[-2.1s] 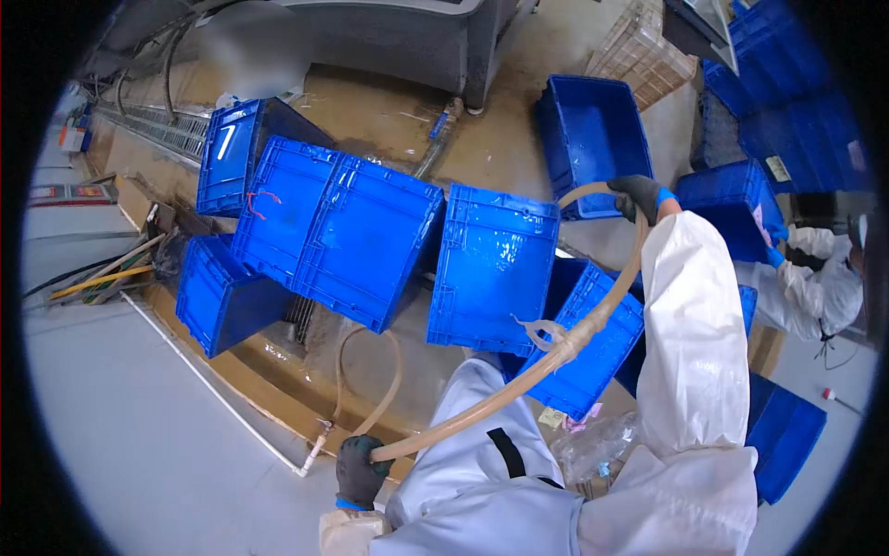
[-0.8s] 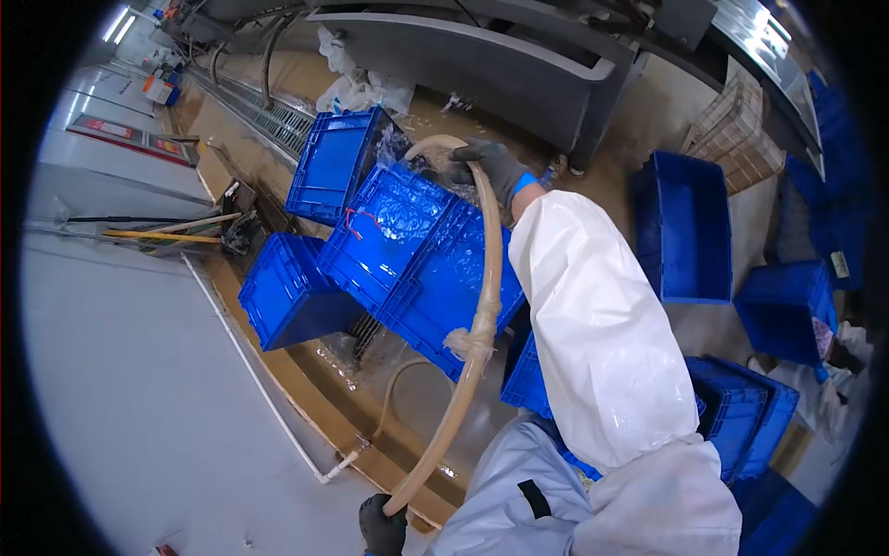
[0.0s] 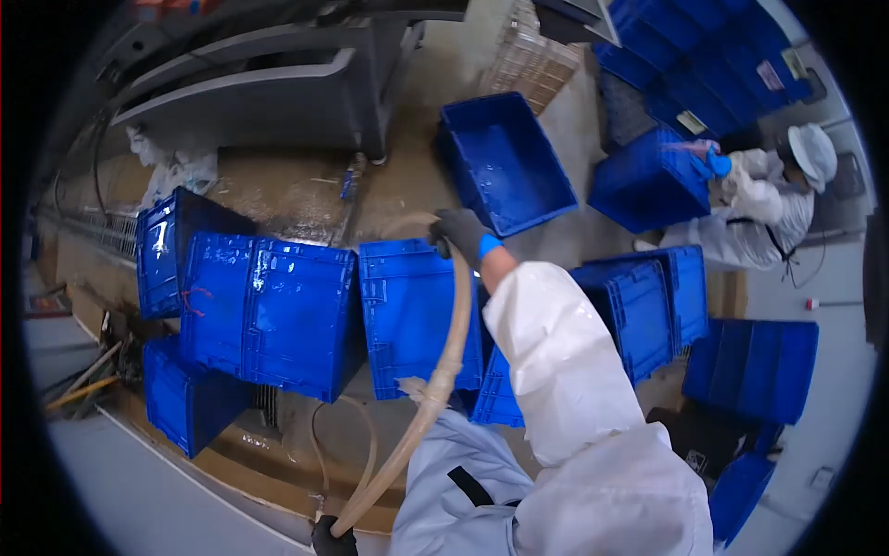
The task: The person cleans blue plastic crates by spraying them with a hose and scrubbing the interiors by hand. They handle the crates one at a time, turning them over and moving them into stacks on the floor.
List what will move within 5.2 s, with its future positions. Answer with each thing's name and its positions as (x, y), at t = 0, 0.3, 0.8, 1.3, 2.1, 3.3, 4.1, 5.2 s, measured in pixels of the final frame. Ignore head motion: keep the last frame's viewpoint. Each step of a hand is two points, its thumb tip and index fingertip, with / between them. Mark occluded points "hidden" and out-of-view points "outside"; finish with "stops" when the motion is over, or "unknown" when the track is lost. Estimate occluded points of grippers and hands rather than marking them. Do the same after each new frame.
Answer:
beige rubber hose: (444, 375) (514, 442) (553, 518) (536, 552) outside outside outside (429, 523)
left hand: (346, 523)/(336, 516) (361, 521)/(350, 511) (401, 549)/(396, 550) outside outside outside outside (434, 532)/(423, 528)
right hand: (431, 233)/(425, 233) (566, 291)/(561, 276) (650, 424)/(651, 411) (629, 474)/(630, 462) (552, 497)/(546, 482) (342, 547)/(337, 532) (479, 530)/(478, 526) (483, 442)/(498, 423)

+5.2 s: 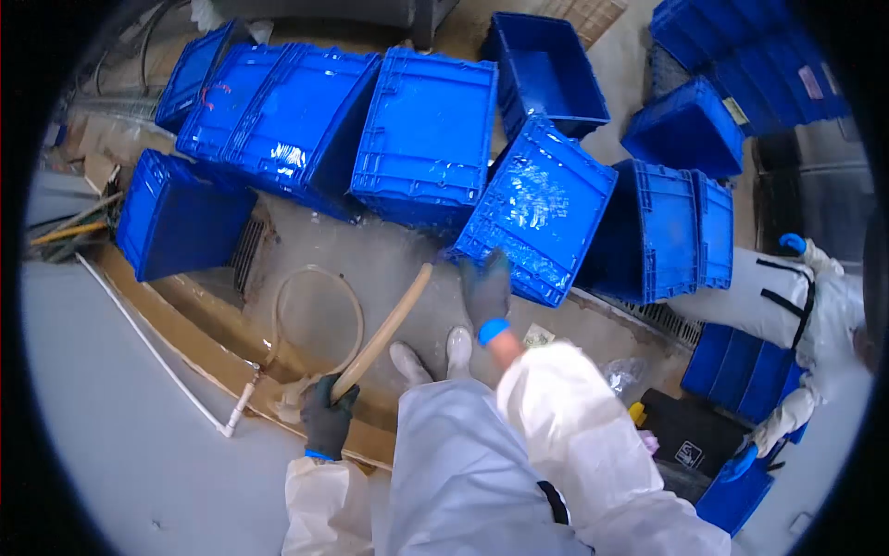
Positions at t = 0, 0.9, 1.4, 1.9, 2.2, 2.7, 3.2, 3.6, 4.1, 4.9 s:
beige rubber hose: (354, 373) (339, 407) (346, 433) (393, 415) (405, 404) (452, 371) (392, 395) (353, 384) (356, 418) (399, 436)
blue plastic crate: (535, 211) (521, 301) (470, 317) (469, 316) (467, 325) (467, 327) (494, 305) (517, 326) (502, 362) (496, 389)
left hand: (356, 390)/(343, 379) (334, 422)/(323, 415) (354, 448)/(336, 440) (407, 421)/(388, 421) (416, 414)/(397, 412) (466, 381)/(453, 384) (396, 410)/(377, 410) (343, 404)/(349, 415) (356, 425)/(346, 431) (393, 452)/(373, 449)
right hand: (464, 261)/(489, 245) (497, 344)/(519, 311) (495, 350)/(505, 322) (536, 346)/(539, 332) (529, 360)/(532, 346) (525, 360)/(527, 349) (539, 327)/(542, 320) (500, 398)/(504, 393) (494, 444)/(496, 440) (475, 468)/(473, 465)

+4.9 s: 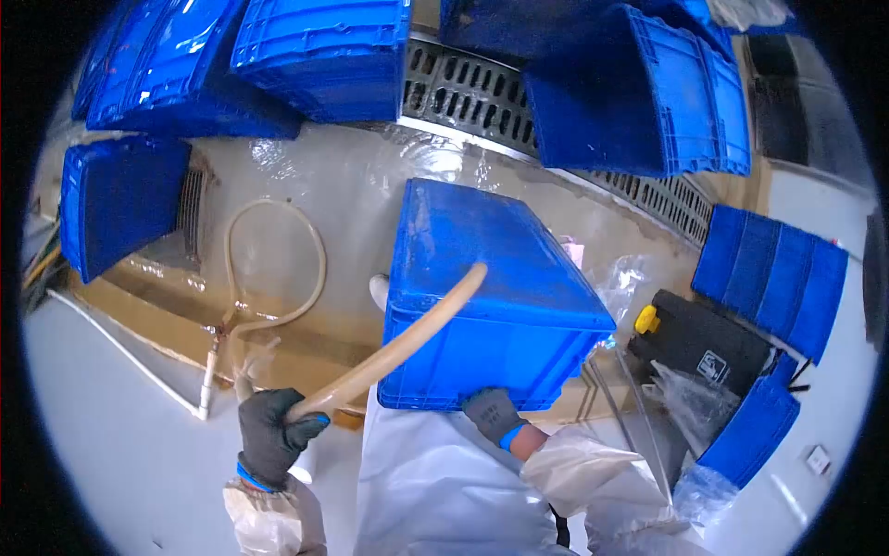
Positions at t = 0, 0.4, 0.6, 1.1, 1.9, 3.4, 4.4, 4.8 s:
beige rubber hose: (340, 391) (389, 411) (422, 403) (229, 337) (266, 349) (343, 327) (391, 367) (427, 381)
blue plastic crate: (489, 299) (490, 300) (492, 290) (522, 251) (614, 229) (714, 261) (742, 222) (742, 222)
blue plastic crate: (618, 97) (618, 97) (618, 97) (618, 97) (618, 97) (618, 97) (617, 108) (562, 195)
left hand: (332, 418)/(308, 416) (394, 441)/(358, 424) (430, 430)/(393, 413) (219, 391)/(225, 405) (250, 392)/(246, 399) (327, 390)/(312, 392) (393, 399)/(363, 408) (445, 405)/(406, 400)
right hand: (477, 409)/(473, 404) (474, 399)/(470, 395) (475, 394)/(470, 394) (507, 321)/(503, 311) (573, 235)/(569, 220) (727, 292)/(734, 288) (670, 140)/(679, 124) (638, 244)/(649, 218)

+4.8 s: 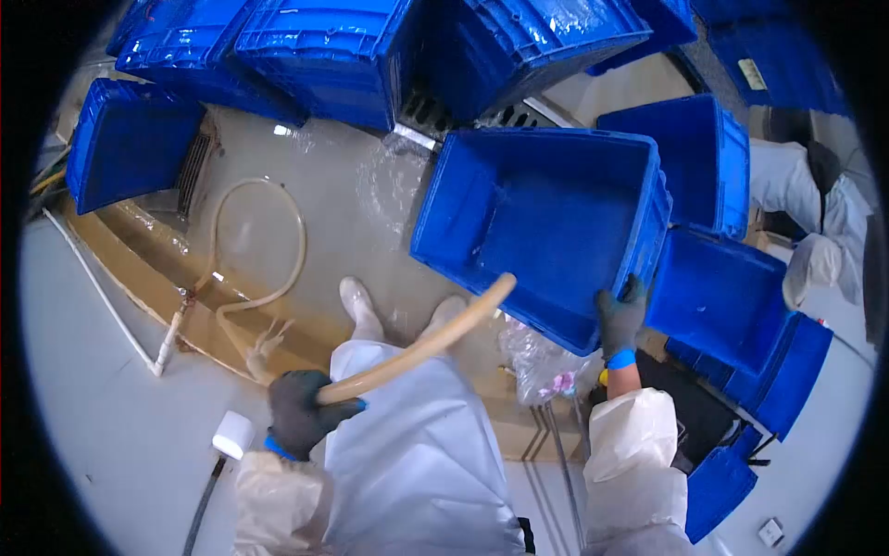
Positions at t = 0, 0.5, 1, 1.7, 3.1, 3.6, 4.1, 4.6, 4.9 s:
beige rubber hose: (354, 385) (373, 367) (432, 309) (381, 295) (221, 229) (252, 210) (236, 372) (406, 506) (441, 515)
blue plastic crate: (542, 234) (507, 256) (493, 259) (493, 254) (450, 266) (445, 267) (446, 282) stops
left hand: (366, 412)/(332, 398) (383, 384)/(355, 373) (448, 321)/(420, 320) (394, 304)/(369, 303) (217, 238)/(208, 252) (247, 219)/(238, 231) (249, 413)/(220, 406) (390, 524)/(371, 511) (357, 492)/(350, 486)
right hand: (601, 295)/(620, 270) (553, 342)/(572, 318) (539, 337)/(556, 309) (535, 334)/(558, 303) (406, 379)/(418, 345) (393, 368)/(413, 341) (315, 274)/(301, 260) (502, 398)/(486, 400) (576, 429)/(556, 429)

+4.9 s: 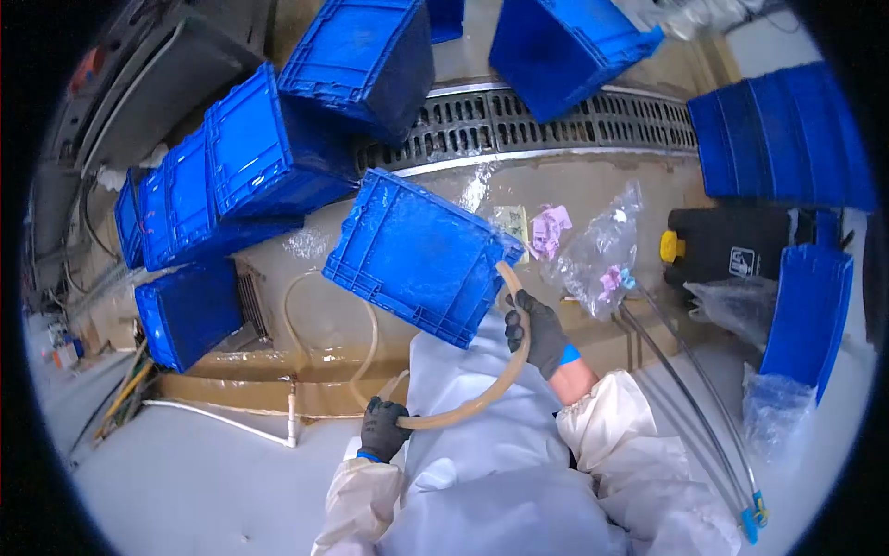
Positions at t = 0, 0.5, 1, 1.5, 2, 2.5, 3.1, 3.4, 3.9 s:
beige rubber hose: (465, 410) (486, 392) (508, 349) (484, 315) (489, 322) (434, 307) (292, 352) (304, 362) (370, 334)
blue plastic crate: (424, 257) (424, 257) (424, 257) (424, 257) (424, 257) (424, 257) (421, 247) (429, 231) (433, 232)
left hand: (414, 423)/(405, 418) (438, 406)/(429, 400) (478, 378)/(465, 373) (454, 359)/(439, 351) (449, 360)/(436, 353) (416, 332)/(405, 318) (295, 374)/(289, 370) (307, 379)/(302, 374) (372, 340)/(371, 340)
right hand: (521, 289)/(510, 298) (550, 286)/(537, 294) (525, 220)/(520, 228) (479, 186)/(481, 203) (503, 205)/(499, 215) (465, 190)/(458, 206) (396, 313)/(389, 287) (419, 230)/(416, 198) (454, 227)/(457, 193)

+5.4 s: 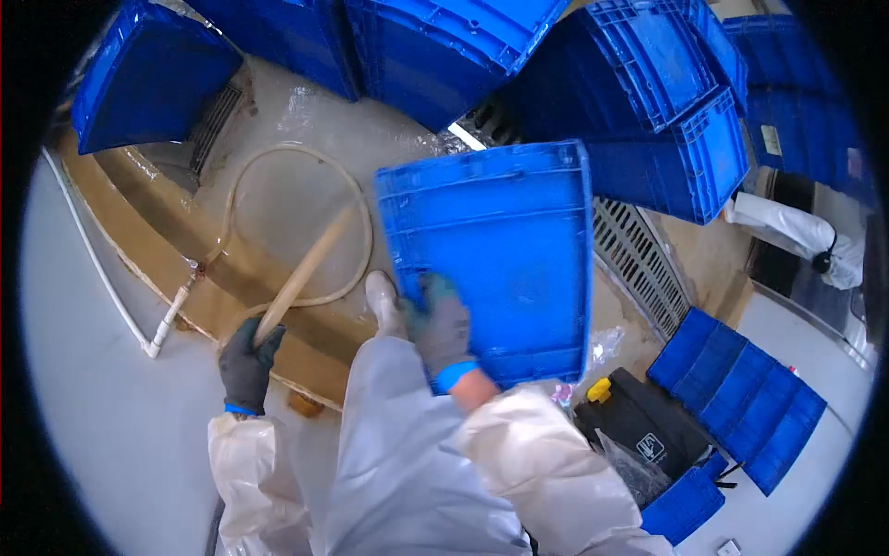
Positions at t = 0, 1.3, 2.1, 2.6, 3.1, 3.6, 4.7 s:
beige rubber hose: (282, 302) (468, 456) (365, 347) (390, 350) (402, 327) (415, 336) (403, 379)
blue plastic crate: (489, 264) (454, 270) (631, 237) (641, 309) (687, 336) (675, 322) (714, 322)
blue plastic crate: (674, 163) (674, 163) (674, 163) (674, 163) (674, 163) (674, 163) (656, 202)
left hand: (280, 332)/(266, 324) (444, 488)/(424, 457) (344, 439)/(329, 430) (378, 398)/(358, 398) (390, 366)/(363, 367) (414, 384)/(385, 386) (400, 415)/(381, 414)
right hand: (403, 299)/(423, 281) (347, 327)/(350, 313) (575, 274)/(589, 252) (703, 331)/(707, 331) (747, 356)/(750, 360) (695, 347)/(703, 344) (654, 261)/(666, 245)

